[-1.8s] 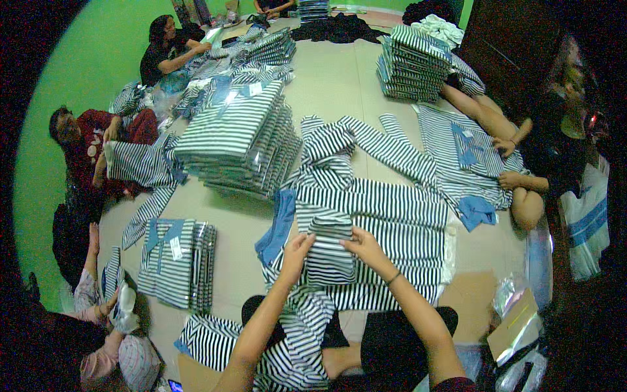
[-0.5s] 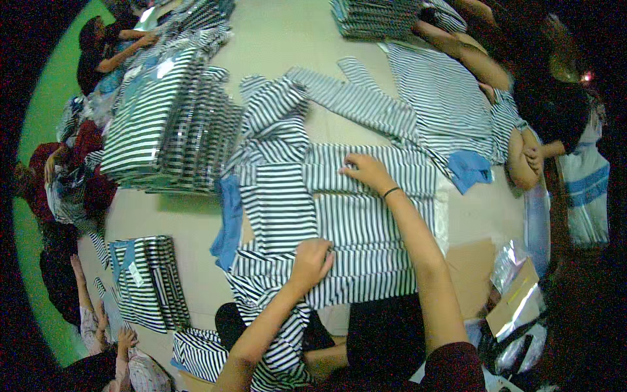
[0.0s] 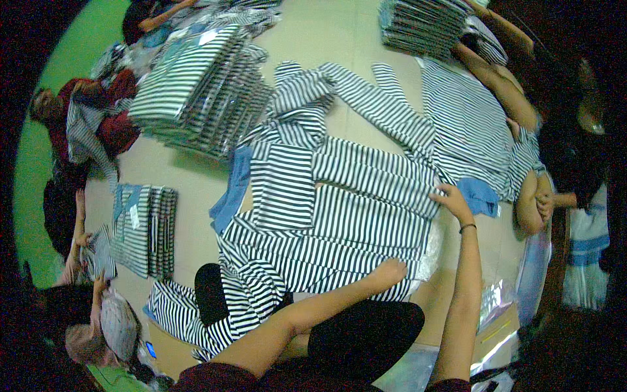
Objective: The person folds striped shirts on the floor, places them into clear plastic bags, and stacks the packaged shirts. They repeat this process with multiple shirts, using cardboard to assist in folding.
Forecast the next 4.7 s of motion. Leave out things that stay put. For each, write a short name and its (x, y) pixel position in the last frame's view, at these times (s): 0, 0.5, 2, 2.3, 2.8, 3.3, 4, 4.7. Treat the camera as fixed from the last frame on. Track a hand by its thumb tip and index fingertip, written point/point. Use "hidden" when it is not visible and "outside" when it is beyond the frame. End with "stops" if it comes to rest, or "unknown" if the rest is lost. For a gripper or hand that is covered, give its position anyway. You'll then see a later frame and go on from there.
striped shirt with blue collar and lace hem: (333, 216) (318, 218) (318, 217) (317, 212) (328, 214) (347, 233) (337, 253) (331, 306)
left hand: (398, 275)/(399, 273) (347, 285)/(351, 268) (305, 167)/(306, 157) (302, 168)/(299, 154) (295, 202)/(285, 195) (340, 278)/(339, 268) (313, 309)/(310, 299) (313, 369)/(326, 365)
right hand: (431, 197)/(436, 190) (396, 156)/(394, 153) (296, 262)/(287, 256) (283, 255)/(280, 258) (335, 253)/(334, 243) (349, 259)/(340, 255) (331, 289)/(333, 270) (332, 347)/(333, 326)

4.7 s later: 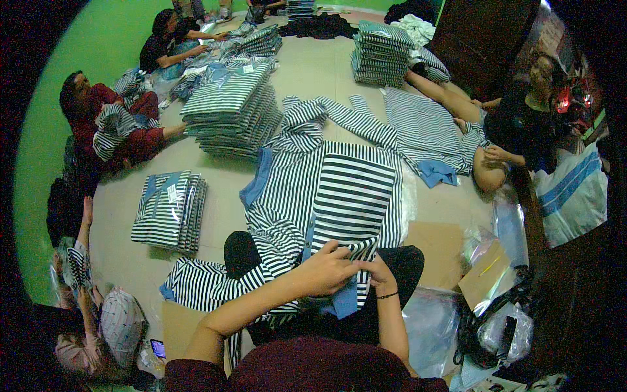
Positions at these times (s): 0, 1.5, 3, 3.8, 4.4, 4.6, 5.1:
striped shirt with blue collar and lace hem: (348, 218) (388, 213) (368, 221) (361, 241) (355, 243) stops
clear plastic bag: hidden hidden hidden (427, 328) (424, 336) stops
left hand: (343, 281)/(353, 268) (348, 279)/(343, 244) (332, 259)/(336, 249) (341, 236)/(337, 230) (387, 326)/(389, 325) (385, 326)/(387, 324) (413, 320)/(419, 313)
right hand: (353, 264)/(350, 249) (406, 253)/(391, 246) (380, 263)/(375, 251) (362, 266)/(359, 257) (350, 267)/(359, 258) (347, 268)/(356, 258) (347, 270)/(354, 261)

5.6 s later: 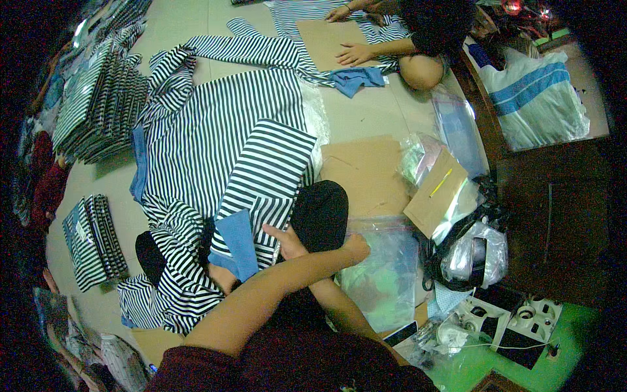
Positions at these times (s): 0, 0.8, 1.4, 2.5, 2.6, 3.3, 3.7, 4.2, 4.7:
striped shirt with blue collar and lace hem: (263, 191) (263, 193) (262, 187) (335, 194) (341, 192) (339, 194) (339, 196) (291, 180) (263, 226)
clear plastic bag: (378, 274) (382, 271) (382, 271) (54, 86) (90, 85) (182, 158) (184, 147) (178, 162) (172, 159)
left hand: (362, 258)/(362, 247) (362, 242)/(365, 229) (364, 272)/(366, 265) (89, 76)/(93, 56) (141, 91)/(157, 72) (222, 194)/(222, 184) (214, 181)/(220, 161) (211, 177)/(216, 170) (205, 173)/(203, 175)
right hand: (265, 229)/(272, 214) (268, 226)/(274, 212) (266, 222)/(271, 209) (339, 221)/(333, 212) (342, 220)/(334, 212) (346, 220)/(335, 215) (343, 224)/(338, 218) (306, 215)/(310, 201) (284, 241)/(281, 223)

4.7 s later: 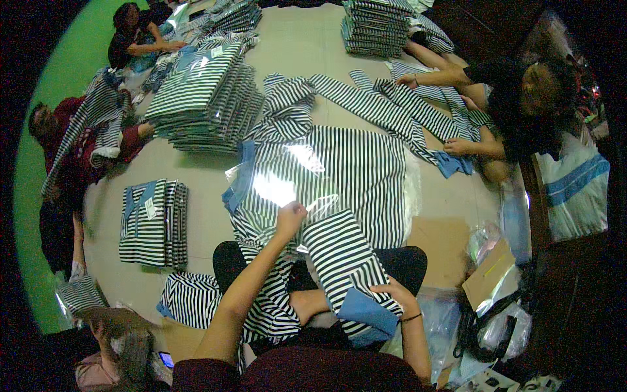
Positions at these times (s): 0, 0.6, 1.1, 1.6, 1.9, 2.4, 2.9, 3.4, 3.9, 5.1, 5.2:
striped shirt with blue collar and lace hem: (351, 272) (337, 241) (345, 217) (371, 204) (340, 190) (335, 184) (339, 182) (342, 184) (342, 190) (324, 201) (329, 200)
clear plastic bag: (284, 186) (312, 202) (345, 198) (368, 179) (338, 177) (323, 179) (324, 178) (326, 178) (330, 182) (321, 192) (325, 194)
left hand: (307, 210)/(303, 210) (340, 234)/(337, 228) (357, 258)/(359, 248) (337, 246)/(305, 213) (324, 221)/(318, 215) (313, 214)/(321, 220) (316, 215)/(324, 220) (320, 215)/(323, 215) (309, 211)/(311, 214) (302, 222)/(299, 223) (303, 221)/(301, 220)
right hand: (369, 289)/(365, 273) (354, 259)/(352, 248) (358, 254)/(361, 241) (375, 249)/(378, 232) (357, 220)/(361, 209) (347, 211)/(355, 187) (355, 212)/(354, 185) (345, 209)/(352, 183) (317, 226)/(314, 209) (353, 197)/(359, 180) (374, 195)/(381, 192)

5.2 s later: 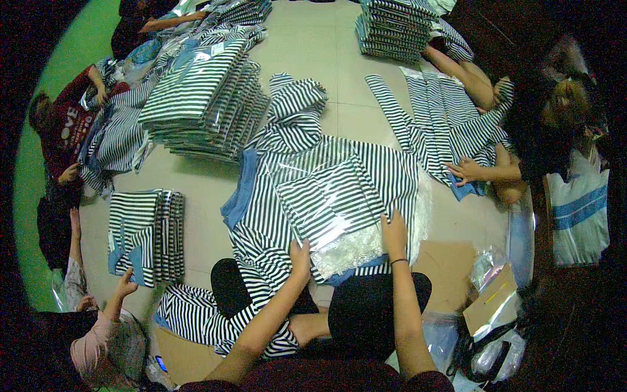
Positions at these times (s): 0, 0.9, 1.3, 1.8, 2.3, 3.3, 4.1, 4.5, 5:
striped shirt with blue collar and lace hem: (335, 218) (336, 209) (340, 200) (345, 273) (350, 174) (337, 192) stops
clear plastic bag: (331, 211) (336, 204) (340, 198) (345, 273) (350, 176) (336, 197) stops
left hand: (306, 239)/(304, 236) (288, 241)/(289, 248) (283, 214)/(285, 223) (210, 172)/(227, 175) (257, 187)/(264, 188) (311, 256)/(316, 246) (329, 272)/(331, 243) (327, 247)/(313, 228) (324, 255)/(321, 240)
right hand: (382, 215)/(390, 211) (385, 234)/(379, 241) (392, 219)/(386, 219) (481, 214)/(468, 203) (426, 211)/(421, 205) (350, 261)/(349, 244) (352, 261)/(347, 237) (344, 261)/(346, 240) (334, 232)/(330, 213)

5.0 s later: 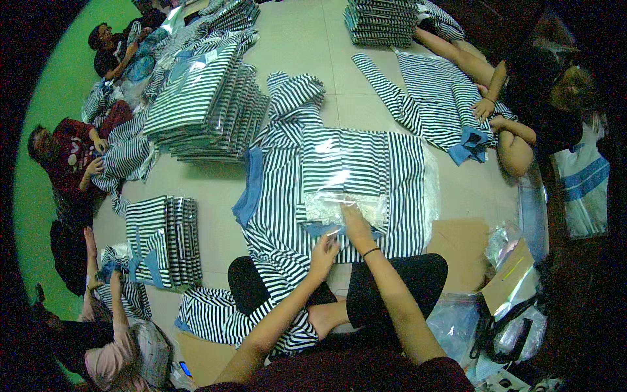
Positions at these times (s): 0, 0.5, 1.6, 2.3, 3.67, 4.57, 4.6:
left hand: (338, 245)/(334, 230) (342, 264)/(345, 243) (316, 238)/(315, 235) (300, 237)/(302, 239) (290, 232)/(291, 225) (294, 213)/(290, 218) (294, 213)/(290, 216)
right hand: (346, 221)/(341, 202) (348, 222)/(341, 203) (362, 256)/(355, 246) (338, 234)/(338, 222) (437, 226)/(438, 224) (387, 214)/(393, 218) (386, 213)/(393, 217)

